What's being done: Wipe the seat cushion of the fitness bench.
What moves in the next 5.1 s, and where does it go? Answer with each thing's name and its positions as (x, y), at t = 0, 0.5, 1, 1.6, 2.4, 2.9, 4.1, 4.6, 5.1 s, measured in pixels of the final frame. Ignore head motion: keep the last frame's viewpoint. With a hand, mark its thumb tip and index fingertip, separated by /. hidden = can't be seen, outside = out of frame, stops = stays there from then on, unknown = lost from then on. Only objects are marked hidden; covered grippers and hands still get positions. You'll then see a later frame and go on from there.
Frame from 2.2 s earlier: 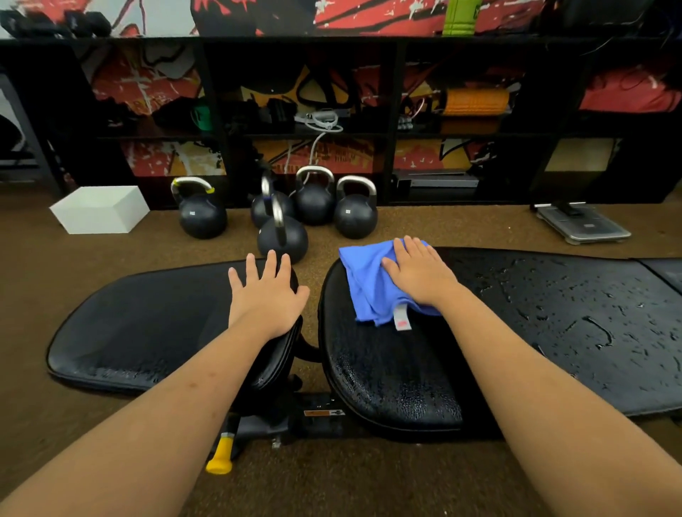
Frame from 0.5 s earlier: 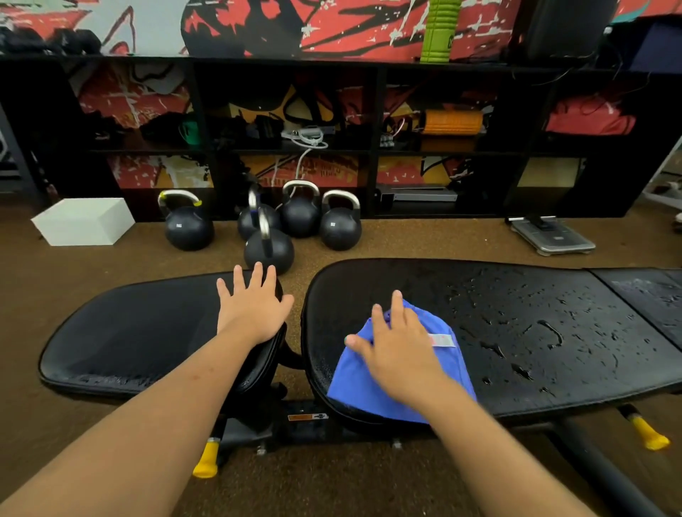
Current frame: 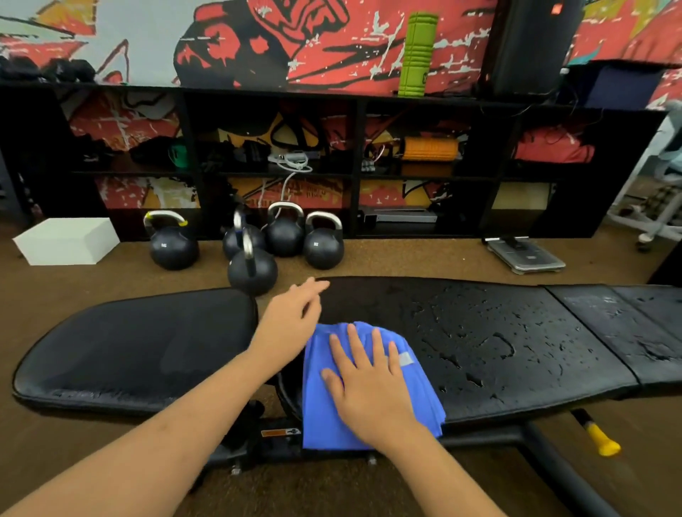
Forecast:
blue cleaning cloth: (369, 386) (376, 310) (358, 329) (375, 356) (380, 315) (388, 363) (365, 381) (370, 352) (370, 317)
left hand: (313, 301)/(325, 282) (315, 284)/(322, 280) (313, 277)/(318, 283) (332, 279)/(336, 294) (327, 294)/(329, 275) (318, 270)/(331, 274) (309, 285)/(295, 263) (312, 291)/(306, 265) (321, 293)/(322, 275)
right hand: (327, 363)/(335, 332) (341, 303)/(350, 281) (323, 319)/(329, 291) (335, 342)/(340, 309) (345, 306)/(351, 282) (353, 346)/(355, 314) (327, 367)/(325, 324) (333, 332)/(342, 315) (341, 304)/(352, 282)

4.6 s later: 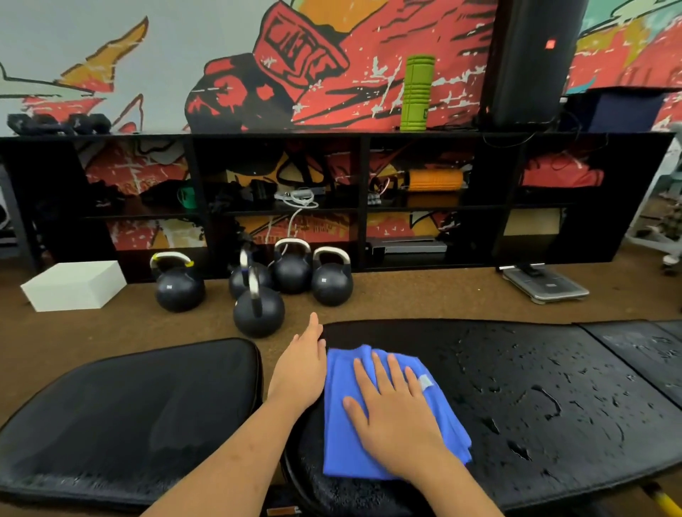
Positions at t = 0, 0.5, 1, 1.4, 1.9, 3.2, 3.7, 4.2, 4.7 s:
blue cleaning cloth: (390, 414) (386, 369) (402, 370) (417, 428) (401, 357) (427, 366) (463, 449) (462, 436) (440, 362)
left hand: (321, 340)/(313, 311) (331, 342)/(332, 321) (325, 344)/(329, 319) (332, 355)/(338, 321) (347, 338)/(345, 322) (366, 332)/(358, 321) (382, 341)/(383, 322) stops
right hand: (347, 392)/(356, 367) (354, 355)/(365, 328) (370, 353)/(373, 329) (373, 404)/(377, 375) (373, 340)/(374, 318) (397, 340)/(401, 318) (425, 402)/(422, 384) (420, 396)/(422, 378) (411, 343)/(420, 321)

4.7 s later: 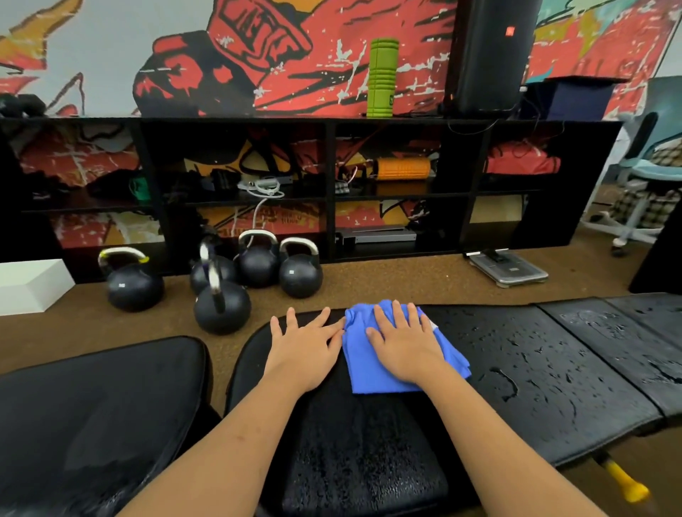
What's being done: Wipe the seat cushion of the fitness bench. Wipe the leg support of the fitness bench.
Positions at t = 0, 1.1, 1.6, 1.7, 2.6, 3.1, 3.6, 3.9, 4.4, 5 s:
blue cleaning cloth: (401, 349) (363, 422) (317, 491) (399, 454) (261, 381) (347, 491) (453, 478) (421, 479) (287, 478) (407, 421)
left hand: (342, 330)/(344, 312) (159, 347)/(174, 331) (159, 345)/(174, 332) (160, 344)/(175, 331) (160, 343)/(174, 331) (162, 347)/(174, 334) (161, 349)/(174, 335) (247, 356)/(251, 341) (242, 341)/(250, 346) (338, 355)/(349, 334)
right hand: (371, 330)/(381, 308) (320, 407)/(320, 357) (276, 492)/(273, 416) (357, 443)/(351, 384) (209, 388)/(227, 378) outside/(304, 472) (440, 503)/(407, 453) (381, 513)/(374, 443) (226, 498)/(239, 424) (365, 394)/(372, 357)

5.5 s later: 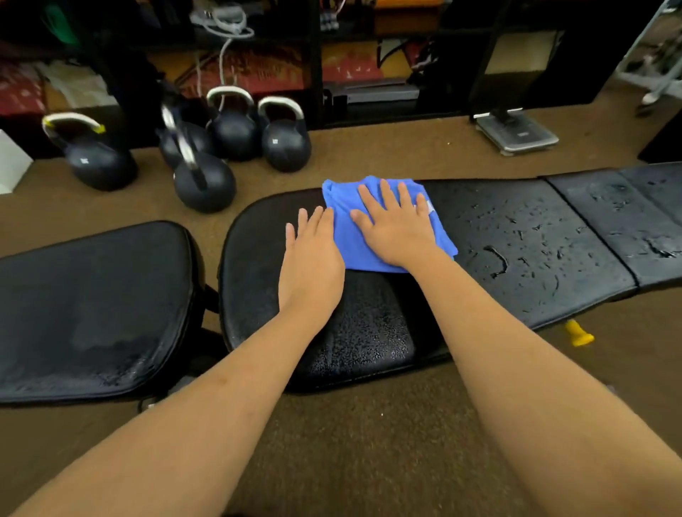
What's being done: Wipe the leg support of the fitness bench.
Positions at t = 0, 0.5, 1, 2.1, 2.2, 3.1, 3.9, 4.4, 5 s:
blue cleaning cloth: (386, 225) (415, 310) (403, 223) (439, 289) (419, 248) (414, 227) (409, 225) (426, 252) (444, 289)
left hand: (317, 243)/(318, 204) (309, 258)/(326, 217) (330, 235)/(329, 214) (350, 236)/(328, 211) (350, 237)/(328, 212) (353, 237)/(330, 213) (356, 241)/(342, 228) (359, 231)/(346, 204) (357, 239)/(346, 211)
right hand: (357, 213)/(365, 188) (388, 302)/(396, 263) (382, 212)/(386, 188) (408, 279)/(410, 243) (395, 238)/(398, 211) (385, 219)/(395, 192) (378, 211)/(388, 189) (390, 240)/(397, 205) (405, 276)/(412, 235)

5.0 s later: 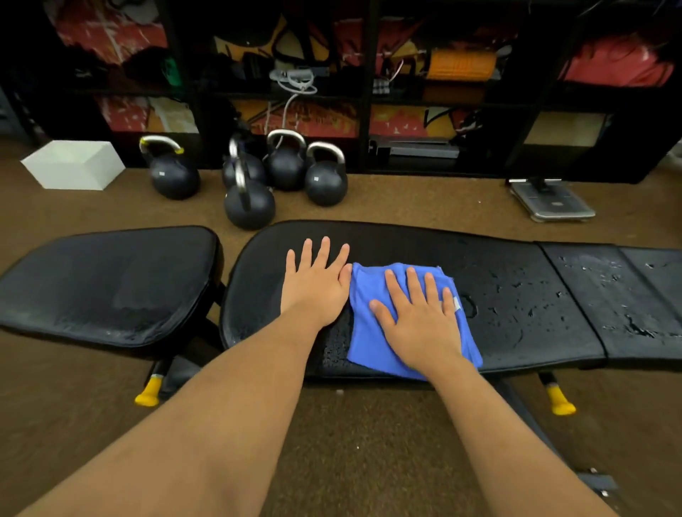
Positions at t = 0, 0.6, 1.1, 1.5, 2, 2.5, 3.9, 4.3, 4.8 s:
blue cleaning cloth: (411, 321) (415, 311) (412, 301) (415, 339) (405, 268) (413, 304) (433, 297) (428, 262) (435, 265)
right hand: (377, 302)/(393, 269) (385, 293)/(402, 266) (384, 280)/(400, 253) (384, 322)/(403, 287) (375, 258)/(390, 235) (381, 291)/(396, 264) (406, 281)/(415, 258) (402, 250)/(414, 232) (408, 249)/(418, 232)

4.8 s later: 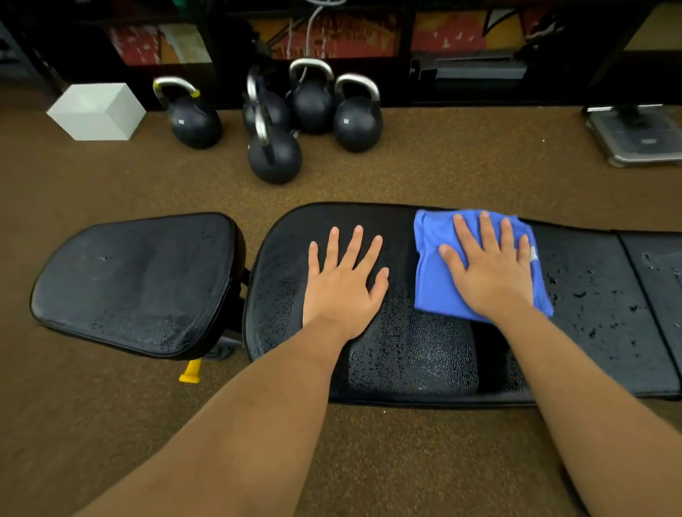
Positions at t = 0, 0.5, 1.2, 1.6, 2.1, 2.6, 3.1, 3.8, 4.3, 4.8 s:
blue cleaning cloth: (480, 265) (497, 329) (523, 347) (505, 246) (522, 290) (512, 250) (518, 380) (538, 362) (542, 316) (528, 267)
left hand: (382, 269)/(375, 234) (382, 268)/(376, 235) (435, 253)/(423, 227) (452, 256)/(428, 225) (452, 255)/(428, 224) (452, 256)/(430, 225) (453, 256)/(430, 224) (452, 260)/(444, 240) (466, 273)/(478, 240) (475, 281)/(482, 260)
right hand: (448, 247)/(463, 220) (463, 311)/(481, 273) (494, 336)/(511, 298) (483, 229)/(493, 204) (494, 274)/(503, 241) (482, 233)/(494, 203) (496, 369)/(500, 312) (520, 351)/(507, 290) (526, 297)/(529, 256) (517, 256)/(521, 224)

